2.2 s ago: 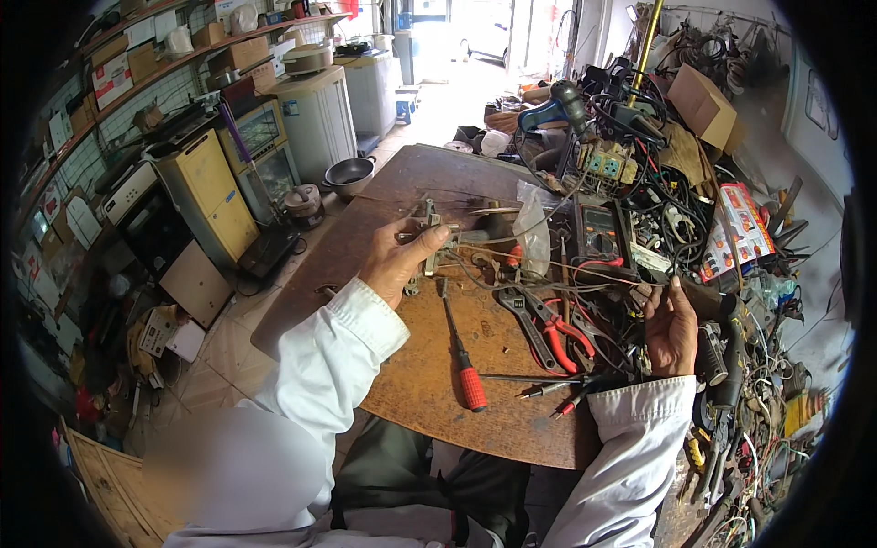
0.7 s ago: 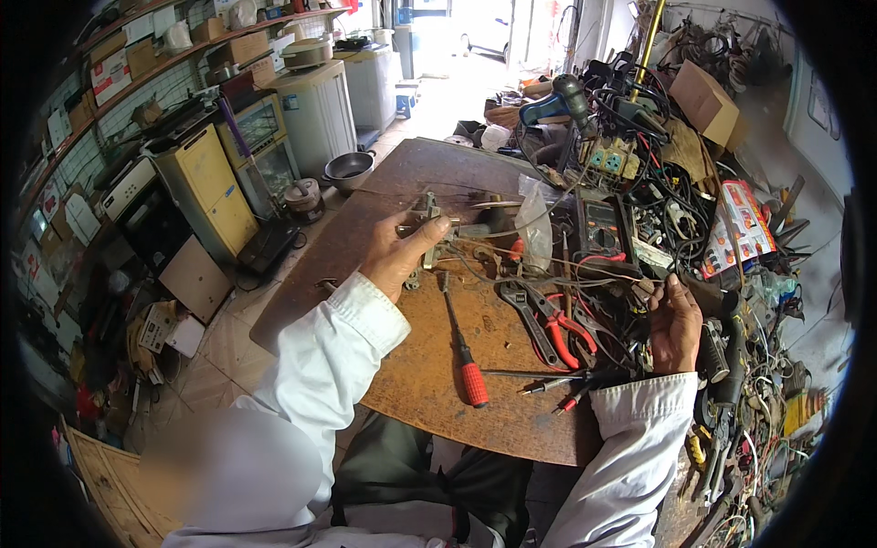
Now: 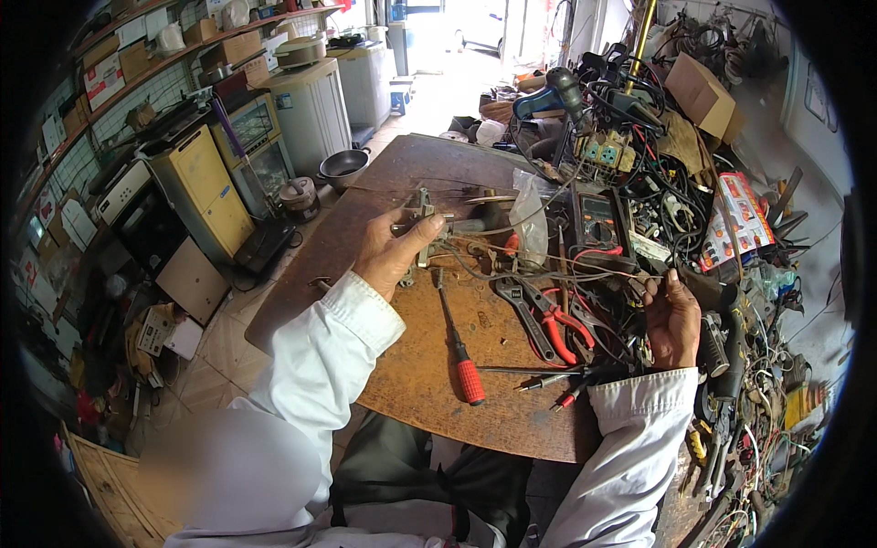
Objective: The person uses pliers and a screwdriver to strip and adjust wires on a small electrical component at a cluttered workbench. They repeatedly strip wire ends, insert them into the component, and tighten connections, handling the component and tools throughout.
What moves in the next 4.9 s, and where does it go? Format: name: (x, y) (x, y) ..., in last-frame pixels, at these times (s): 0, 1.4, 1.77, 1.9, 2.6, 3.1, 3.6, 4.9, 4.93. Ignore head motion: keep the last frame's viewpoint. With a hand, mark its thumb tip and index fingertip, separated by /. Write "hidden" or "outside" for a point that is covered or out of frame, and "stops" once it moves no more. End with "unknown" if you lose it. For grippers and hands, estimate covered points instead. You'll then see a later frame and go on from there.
grey metal valve with long bent tube: (432, 237) (431, 237) (434, 239) (436, 240) (433, 240) (427, 235) (431, 232) (474, 273) (476, 273)
left hand: (440, 223)/(434, 224) (438, 219)/(434, 226) (441, 220)/(436, 228) (443, 223)/(437, 230) (439, 221)/(438, 224) (421, 206)/(424, 217) (421, 209)/(429, 217) (480, 305)/(474, 243) (481, 307)/(475, 245)
right hand: (674, 274)/(667, 275) (673, 271)/(669, 272) (674, 274)/(669, 274) (674, 276)/(671, 273) (675, 273)/(667, 273) (690, 280)/(686, 274) (669, 229)/(669, 225) (511, 284)/(503, 253) (510, 284)/(503, 254)

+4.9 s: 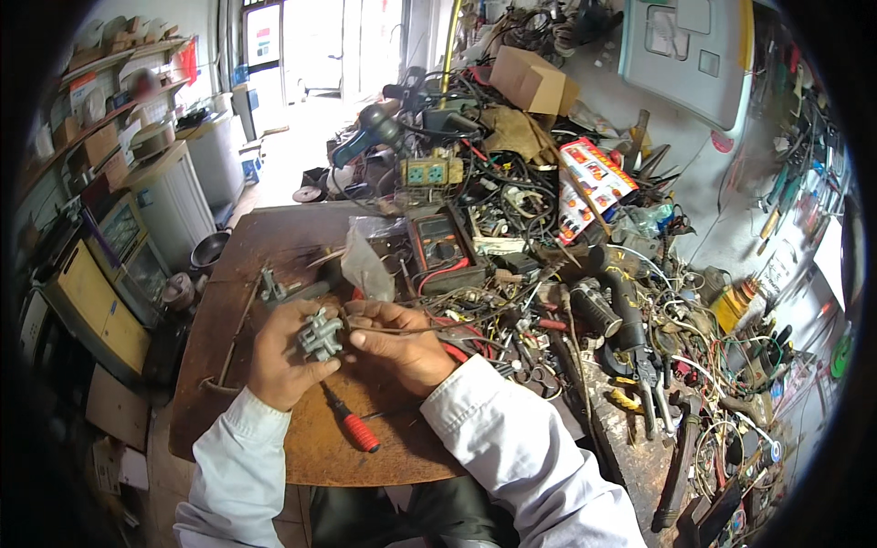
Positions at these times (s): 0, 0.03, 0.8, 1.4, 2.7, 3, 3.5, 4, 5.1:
grey metal valve with long bent tube: (323, 336) (325, 335) (338, 338) (322, 325) (316, 331) (303, 323) (297, 322) (293, 329) (329, 355)
black-handled adjustable wrench: (400, 353) (400, 353) (400, 353) (400, 353) (400, 353) (396, 345) (394, 340) (392, 334) (387, 344)
left hand: (337, 363)/(315, 308) (340, 364)/(316, 309) (353, 371)/(331, 314) (339, 352)/(317, 299) (289, 309)/(322, 319) (277, 304)/(307, 310) (268, 301)/(302, 300) (265, 307)/(298, 299) (322, 341)/(341, 336)
right hand: (358, 335)/(347, 307) (357, 335)/(347, 307) (362, 337)/(361, 319) (375, 324)/(378, 301) (399, 323)/(407, 319) (392, 355)/(407, 348) (391, 347)/(400, 338) (397, 355)/(389, 346) (361, 363)/(349, 347)

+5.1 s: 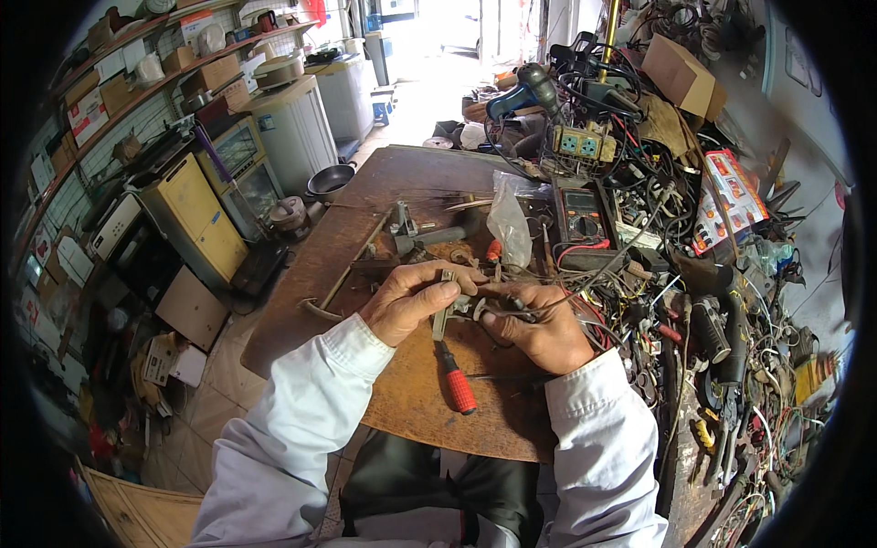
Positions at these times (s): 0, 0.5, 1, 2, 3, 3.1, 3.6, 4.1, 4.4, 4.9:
grey metal valve with long bent tube: (455, 304) (443, 295) (431, 275) (433, 275) (431, 289) (430, 287) (436, 280) (439, 282) stops
black-handled adjustable wrench: (513, 307) (519, 292) (495, 323) (481, 313) (460, 337) (461, 326) (464, 314) (466, 314) (471, 308) (478, 301)
left hand: (453, 288)/(472, 288) (444, 285)/(456, 273) (418, 263)/(432, 233) (424, 259)/(446, 248) (431, 251)/(436, 267) (429, 249)/(434, 263) (430, 242)/(440, 260) (431, 243)/(441, 260) (433, 244)/(443, 257) (446, 253)/(451, 264)
right hand: (486, 321)/(478, 300) (504, 305)/(506, 304) (465, 340)/(455, 313) (469, 323)/(470, 305) (462, 343)/(459, 319) (463, 336)/(462, 312) (463, 324)/(463, 319) (463, 325)/(464, 322) (464, 316)/(467, 305) (470, 311)/(469, 319)

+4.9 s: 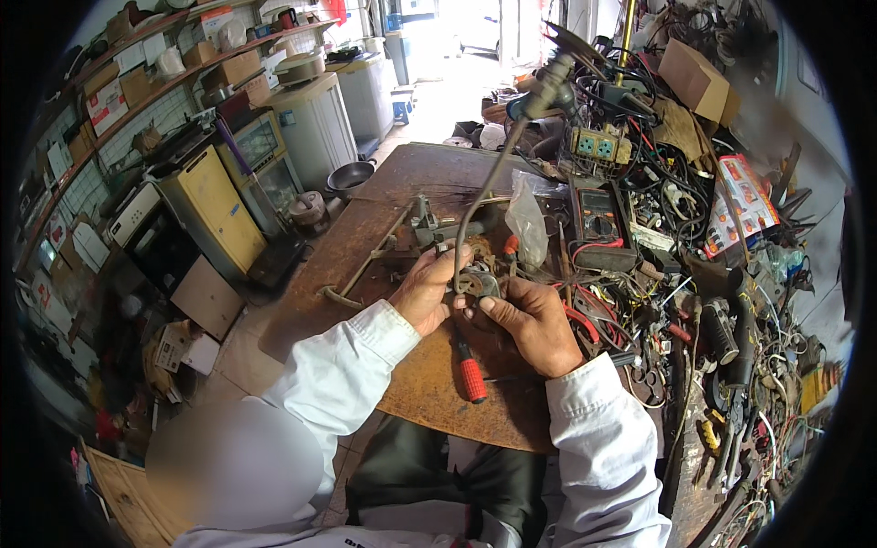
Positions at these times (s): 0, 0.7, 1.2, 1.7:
grey metal valve with long bent tube: (460, 267) (460, 270) (462, 277) (462, 295)
left hand: (463, 244)/(468, 255) (463, 247)/(471, 269) (471, 259)/(466, 282) (484, 277)/(488, 289)
right hand: (485, 301)/(484, 309) (480, 299)/(473, 306) (480, 311)/(485, 315) (506, 315)/(502, 285)

